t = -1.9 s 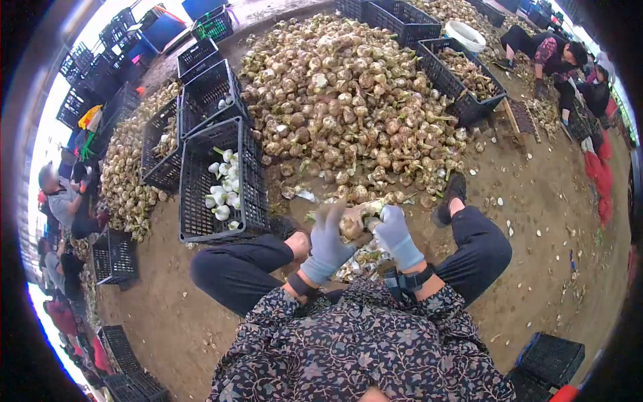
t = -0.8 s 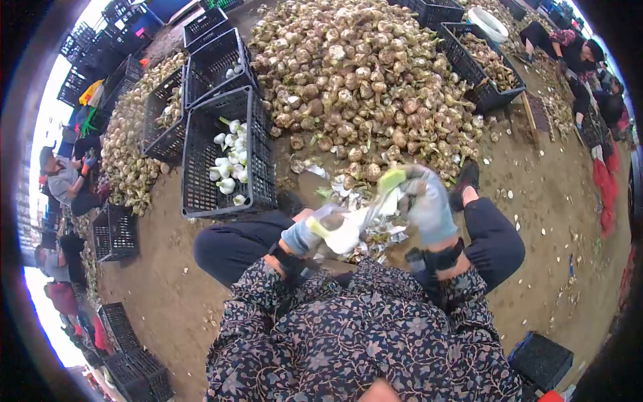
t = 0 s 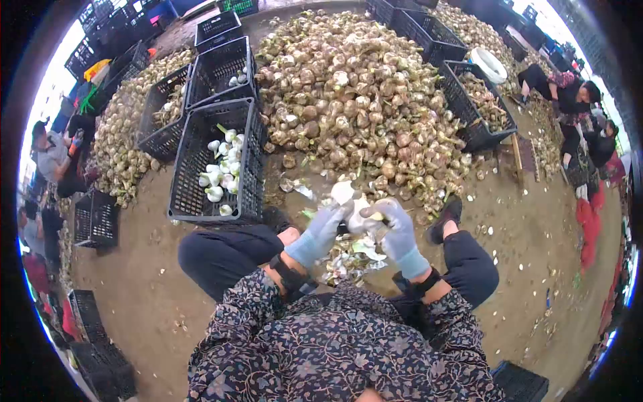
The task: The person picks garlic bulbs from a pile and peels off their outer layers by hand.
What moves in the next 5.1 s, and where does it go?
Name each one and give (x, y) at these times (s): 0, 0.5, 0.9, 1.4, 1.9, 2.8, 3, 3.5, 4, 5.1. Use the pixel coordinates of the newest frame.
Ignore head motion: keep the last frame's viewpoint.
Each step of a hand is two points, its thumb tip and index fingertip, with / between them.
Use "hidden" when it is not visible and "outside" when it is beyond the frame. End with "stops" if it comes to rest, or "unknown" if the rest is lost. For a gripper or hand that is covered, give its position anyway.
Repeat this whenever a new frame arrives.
garlic bulb: (359, 216) (386, 189) (404, 184) (392, 208) (345, 210) (312, 203) (323, 206) (300, 200) hidden hidden
left hand: (345, 201)/(359, 202) (369, 185)/(370, 170) (394, 202)/(396, 189) (360, 233)/(374, 218) (340, 199)/(352, 202) (304, 189)/(330, 190) (311, 193)/(333, 195) (285, 189)/(304, 190) (231, 107)/(227, 103) (364, 214)/(357, 197)
right hand: (371, 221)/(368, 209) (404, 169)/(393, 171) (412, 169)/(406, 168) (404, 188)/(401, 188) (364, 209)/(368, 191) (361, 264)/(365, 242) (339, 225)/(348, 207) (355, 232)/(354, 227) (376, 225)/(373, 223) (369, 206)/(368, 204)

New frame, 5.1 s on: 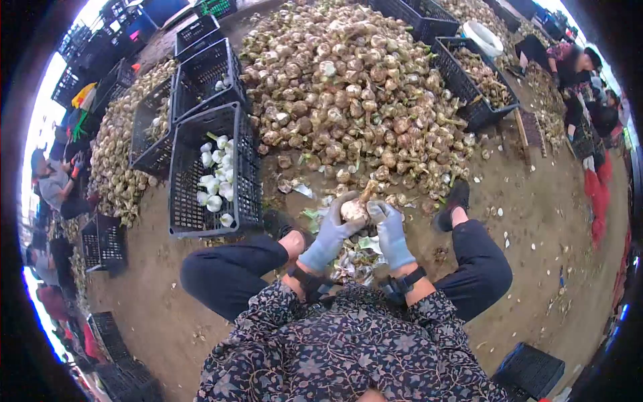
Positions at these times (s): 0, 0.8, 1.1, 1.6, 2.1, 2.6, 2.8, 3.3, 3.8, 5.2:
garlic bulb: (354, 211) (356, 208) (360, 216) (347, 217) (347, 226) (364, 247) (377, 249) (379, 200) (362, 197) (377, 204)
left hand: (362, 218)/(355, 198) (365, 227)/(350, 196) (364, 235)/(359, 204) (323, 207)/(346, 207) (333, 221)/(358, 226) (357, 249)/(372, 243) (364, 246)/(377, 245) (342, 215)/(346, 218) (327, 208)/(327, 199) (346, 219)/(343, 213)
right hand: (367, 208)/(367, 204) (372, 219)/(370, 202) (372, 218)/(369, 210) (363, 236)/(355, 226) (381, 221)/(384, 208) (359, 215)/(363, 206) (360, 222)/(355, 207) (376, 201)/(362, 188) (345, 209)/(339, 189) (372, 215)/(372, 208)

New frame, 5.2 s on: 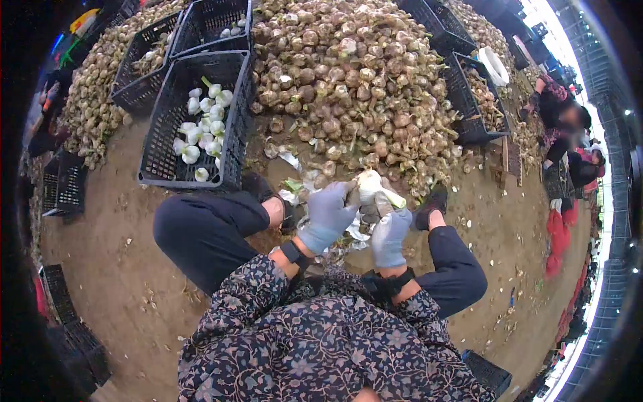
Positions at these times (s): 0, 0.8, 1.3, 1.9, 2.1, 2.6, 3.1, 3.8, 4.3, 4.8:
garlic bulb: (369, 188) (385, 198) (281, 161) (185, 130) stops
garlic bulb: hidden hidden hidden (357, 171) (341, 190) (361, 211) (367, 208) (356, 204) (334, 211) (341, 217)
left hand: (356, 194)/(353, 187) (324, 195)/(325, 192) (321, 195)/(325, 195) (338, 195)/(336, 191) (341, 194)/(337, 187) (369, 225)/(366, 191) (382, 221)/(366, 192) (345, 181)/(372, 200) (330, 186)/(352, 193) (329, 197)/(341, 183)
right hand: (381, 196)/(381, 189) (400, 199)/(379, 186) (340, 158)/(343, 152) (362, 173)/(367, 166) (347, 199)/(351, 181) (376, 203)/(373, 198) (400, 222)/(385, 209) (376, 219)/(370, 206) (384, 199)/(378, 189) (360, 216)/(354, 199)

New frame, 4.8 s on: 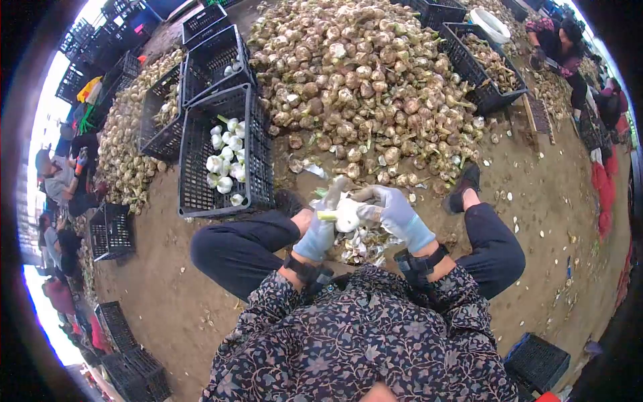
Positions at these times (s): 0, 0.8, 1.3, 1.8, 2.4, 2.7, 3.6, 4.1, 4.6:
garlic bulb: (348, 214) (370, 185) (291, 151) hidden hidden hidden hidden hidden hidden
garlic bulb: hidden hidden hidden hidden (340, 189) (319, 199) (309, 193) (329, 206) (343, 189)
left hand: (331, 197)/(347, 182) (355, 206)/(358, 210) (369, 229)/(370, 216) (363, 219)/(362, 203) (350, 200)/(323, 172) (331, 214)/(299, 182) (318, 229)/(294, 189) (331, 231)/(321, 197) (326, 192)/(332, 177)
right hand: (361, 209)/(356, 194) (381, 181)/(377, 175) (316, 139)/(307, 137) (381, 156)/(388, 152) (342, 181)/(339, 173) (322, 196)/(311, 182) (289, 204)/(278, 189) (324, 201)/(312, 195) (370, 194)/(364, 183)

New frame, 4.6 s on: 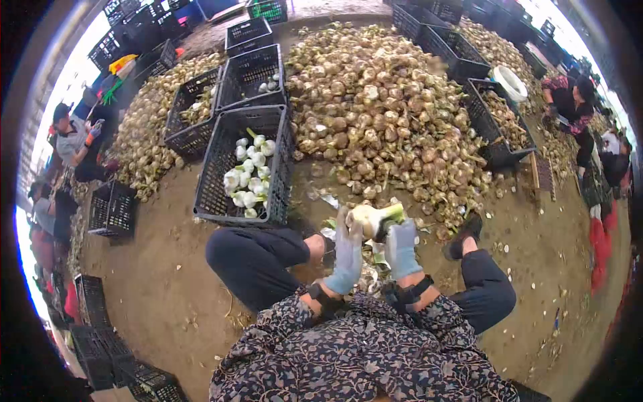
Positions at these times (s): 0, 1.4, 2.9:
garlic bulb: (364, 220) (347, 251) (360, 260)
left hand: (351, 219)/(356, 208) (343, 236)/(357, 244) (362, 242)/(366, 250)
right hand: (386, 228)/(381, 218) (361, 248)/(357, 235) (369, 241)/(371, 239)

